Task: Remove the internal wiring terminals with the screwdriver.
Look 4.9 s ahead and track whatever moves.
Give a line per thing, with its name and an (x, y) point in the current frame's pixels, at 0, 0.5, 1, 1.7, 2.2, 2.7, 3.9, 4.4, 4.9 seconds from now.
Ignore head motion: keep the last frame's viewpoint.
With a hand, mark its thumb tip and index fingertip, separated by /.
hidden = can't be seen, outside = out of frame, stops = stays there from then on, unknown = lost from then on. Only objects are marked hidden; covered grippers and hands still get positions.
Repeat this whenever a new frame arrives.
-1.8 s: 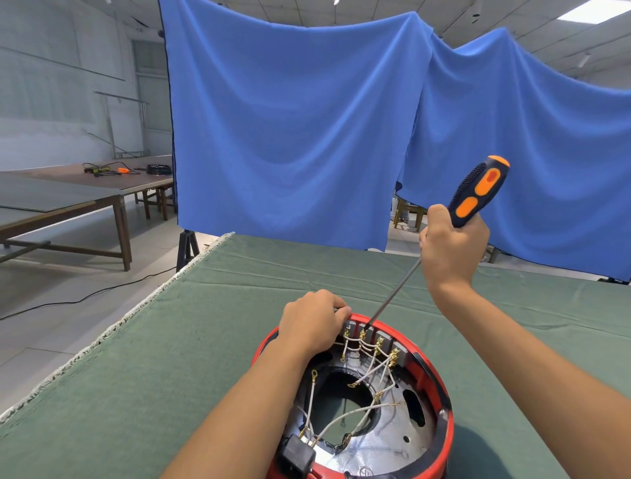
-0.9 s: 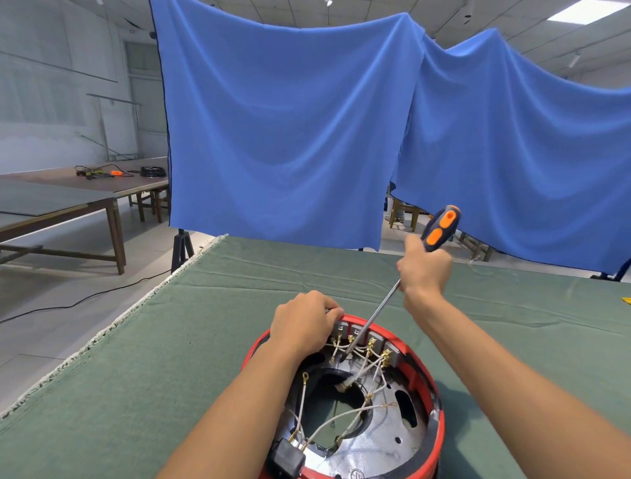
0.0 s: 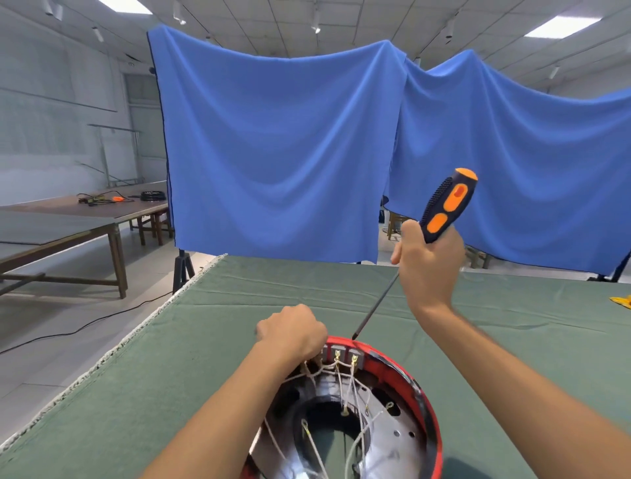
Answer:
black and orange screwdriver: (438, 222) (418, 228) (392, 219) (372, 208) (399, 219) (374, 205) (375, 205) (367, 218) (405, 211)
red and black cooker body: (340, 425) (343, 418) (342, 410) (342, 406) (343, 405) (340, 405) (338, 403) (338, 409) (336, 414)
left hand: (308, 325)/(304, 331) (326, 312)/(310, 336) (315, 308)/(307, 328) (304, 316)/(305, 330) (315, 303)/(307, 325) (320, 311)/(301, 329) (320, 310)/(302, 328) (319, 311)/(303, 329) (316, 307)/(308, 323)
right hand: (406, 228)/(413, 246) (389, 231)/(392, 250) (365, 225)/(381, 239) (358, 217)/(362, 227) (373, 226)/(387, 239) (357, 215)/(369, 228) (360, 217)/(368, 227) (355, 232)/(358, 238) (384, 223)/(393, 231)

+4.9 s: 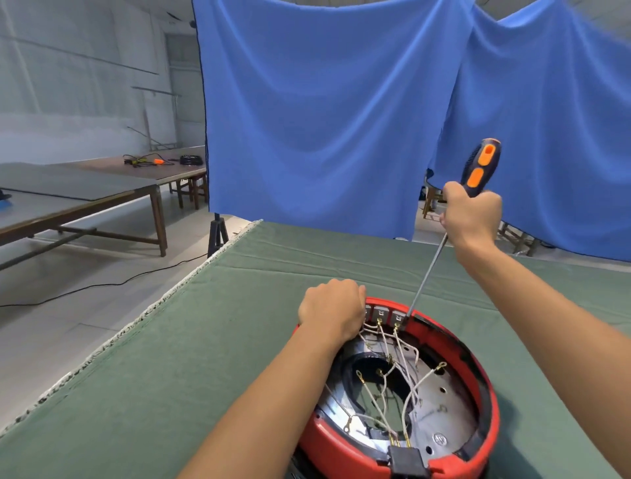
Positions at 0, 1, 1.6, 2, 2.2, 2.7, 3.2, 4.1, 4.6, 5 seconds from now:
black and orange screwdriver: (475, 179) (503, 220) (514, 224) (536, 169) (514, 129) (409, 270) (458, 294) (508, 234) (538, 189) (518, 203)
red and black cooker body: (389, 400) (409, 418) (409, 418) (409, 418) (409, 418) (409, 418) (396, 391) (393, 388) (375, 388) (378, 381)
branched white wire with brass terminals: (373, 333) (394, 361) (398, 311) (383, 264) (386, 253) (393, 277) (468, 299) (452, 325) stops
left hand: (359, 281)/(348, 296) (393, 365)/(404, 357) (398, 308)/(394, 323) (380, 258)/(378, 277) (379, 248)/(381, 270) (375, 262)/(377, 292) (382, 296)/(383, 296) (386, 298)/(384, 293) (363, 291)/(360, 285) (358, 292)/(354, 288)
right hand: (446, 192)/(458, 202) (467, 229)/(482, 247) (476, 230)/(481, 253) (483, 176)/(490, 189) (471, 150)/(490, 159) (396, 290)/(409, 293) (451, 317)/(464, 316) (489, 237)/(505, 259) (493, 187)/(515, 215) (478, 212)/(493, 233)

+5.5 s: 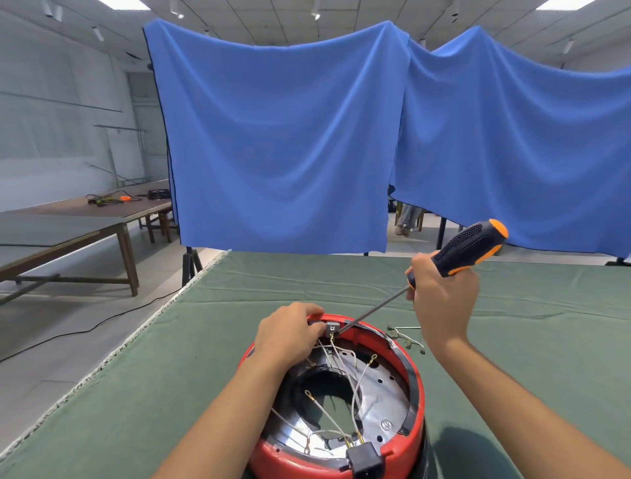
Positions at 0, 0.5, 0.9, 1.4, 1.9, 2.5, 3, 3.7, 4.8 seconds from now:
black and orange screwdriver: (450, 261) (453, 269) (433, 250) (408, 213) (428, 231) (442, 245) (422, 221) (439, 243) (456, 262)
left hand: (323, 318)/(323, 304) (323, 318)/(323, 305) (317, 313)/(325, 307) (315, 313)/(325, 309) (317, 313)/(325, 307) (319, 317)/(325, 307) (319, 318)/(325, 308) (319, 316)/(323, 305) (312, 315)/(307, 318)
right hand: (415, 261)/(415, 280) (417, 268)/(416, 281) (398, 254)/(403, 273) (386, 224)/(389, 237) (397, 239)/(408, 255) (408, 249)/(415, 265) (398, 228)/(407, 244) (405, 249)/(418, 267) (426, 258)/(418, 278)

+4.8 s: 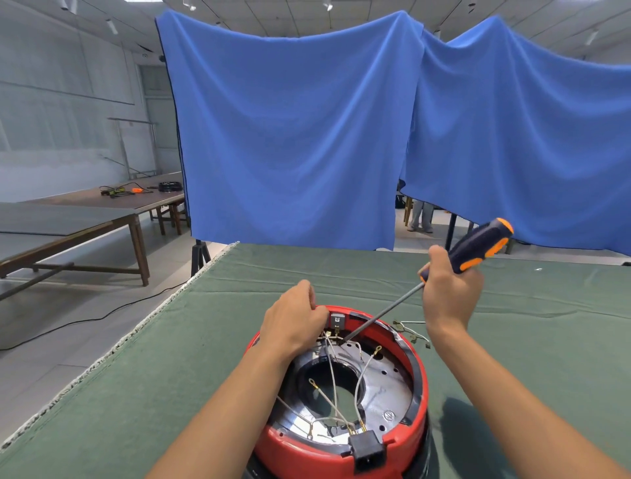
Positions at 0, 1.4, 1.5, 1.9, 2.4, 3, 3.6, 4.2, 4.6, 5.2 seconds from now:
black and orange screwdriver: (463, 256) (473, 310) (475, 312) (475, 314) (472, 300) (356, 178) (349, 264) (430, 313) (427, 319) (461, 223)
single white wire with brass terminals: (333, 351) hidden hidden (348, 327) (348, 314) (331, 297) (321, 279) (432, 339) (418, 331) (419, 332)
left hand: (317, 306)/(312, 309) (334, 344)/(317, 343) (331, 337)/(316, 341) (323, 336)/(319, 344) (352, 308)/(351, 320) (323, 282)/(331, 288) (321, 271)/(333, 278) (311, 299)/(315, 292) (305, 317)/(314, 301) (299, 305)/(316, 296)
right hand: (434, 251)/(425, 271) (440, 305)/(429, 314) (440, 306)/(428, 315) (439, 307)/(429, 316) (437, 282)/(430, 304) (337, 200)/(350, 207) (331, 284)/(340, 292) (433, 329)/(439, 328) (418, 329)/(430, 331) (435, 217)/(483, 250)

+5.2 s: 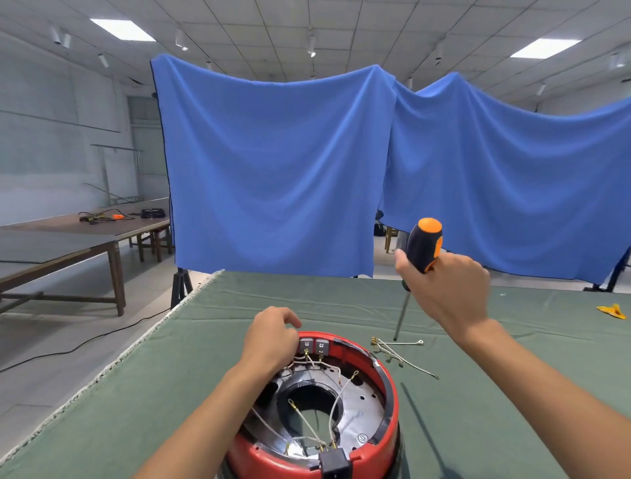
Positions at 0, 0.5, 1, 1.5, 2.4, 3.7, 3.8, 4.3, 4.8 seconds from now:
black and orange screwdriver: (420, 256) (418, 261) (414, 289) (417, 294) (401, 255) (377, 232) (376, 233) (407, 259) (398, 248)
left hand: (283, 330)/(299, 321) (282, 347)/(294, 324) (293, 334)/(309, 325) (289, 334)/(302, 323) (292, 337)/(302, 325) (303, 324)/(305, 332) (303, 325)/(305, 333) (301, 326)/(301, 336) (302, 325)/(303, 331)
right hand: (400, 251)/(438, 279) (390, 264)/(403, 279) (387, 286)/(385, 297) (390, 290)/(388, 300) (381, 254)/(380, 266) (359, 237)/(360, 251) (361, 236)/(361, 249) (384, 259)/(381, 272) (379, 249)/(377, 262)

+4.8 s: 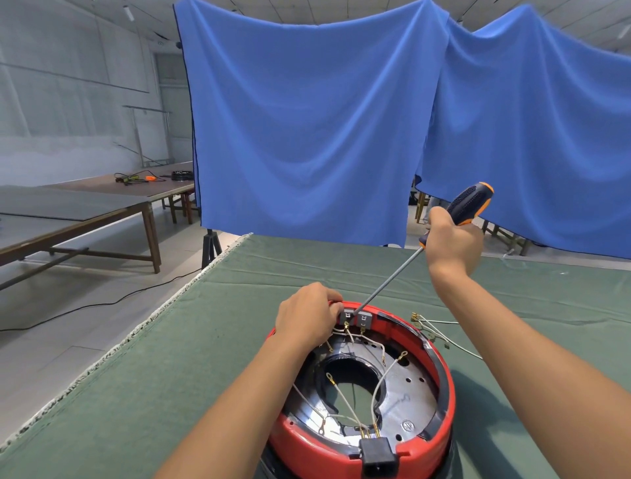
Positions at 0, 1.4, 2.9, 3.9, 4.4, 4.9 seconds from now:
black and orange screwdriver: (459, 213) (487, 241) (445, 202) (459, 210) (445, 209) (479, 240)
left hand: (338, 296)/(339, 302) (331, 310)/(321, 308) (335, 299)/(333, 305) stops
right hand: (435, 215)/(432, 229) (451, 237)/(444, 254) (421, 207)/(420, 223) (428, 216)/(428, 229) (424, 211)/(425, 223) (444, 235)/(447, 248)

